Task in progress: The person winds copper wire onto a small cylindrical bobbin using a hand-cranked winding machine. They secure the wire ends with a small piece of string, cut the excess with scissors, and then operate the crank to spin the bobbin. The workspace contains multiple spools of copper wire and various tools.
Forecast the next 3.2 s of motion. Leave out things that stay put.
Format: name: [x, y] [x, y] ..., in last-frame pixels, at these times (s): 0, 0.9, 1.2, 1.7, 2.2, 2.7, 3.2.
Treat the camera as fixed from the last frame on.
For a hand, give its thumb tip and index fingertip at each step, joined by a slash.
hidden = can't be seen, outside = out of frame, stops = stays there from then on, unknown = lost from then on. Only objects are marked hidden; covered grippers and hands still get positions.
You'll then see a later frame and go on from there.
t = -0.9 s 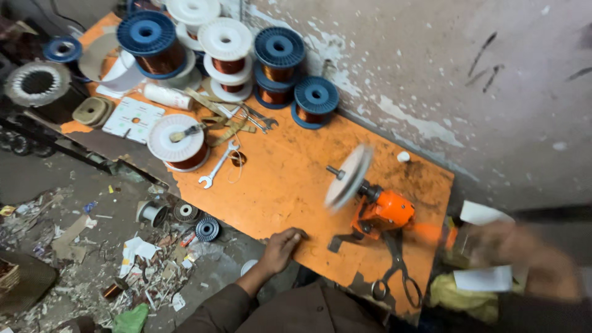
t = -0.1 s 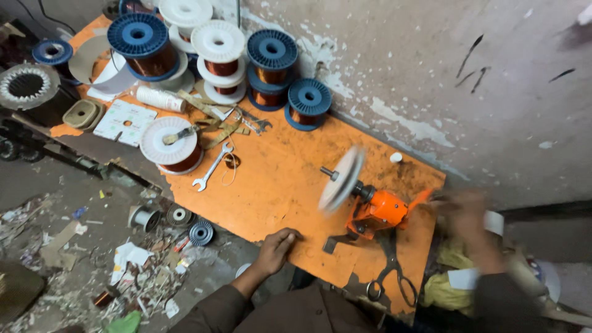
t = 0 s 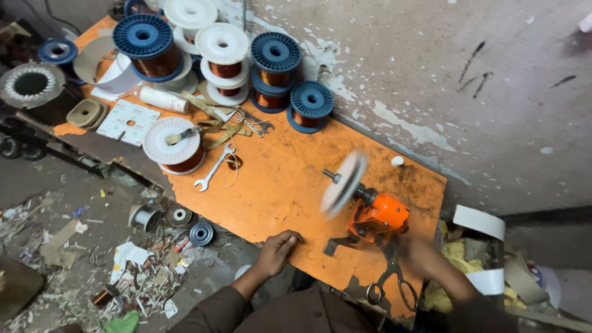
orange winding machine crank handle: [401, 239] [435, 208] [434, 227] [400, 236] [428, 240] [406, 231] [423, 246]
left hand: [295, 238]/[300, 240] [293, 238]/[299, 242] [298, 244]/[302, 247] [296, 237]/[301, 240] [299, 242]/[303, 244] [294, 237]/[300, 240] [302, 248]/[305, 249]
right hand: [400, 260]/[401, 251] [449, 216]/[443, 213] [445, 241]/[432, 230] [421, 248]/[416, 244] [444, 244]/[433, 240] [411, 238]/[405, 231] [429, 254]/[420, 238]

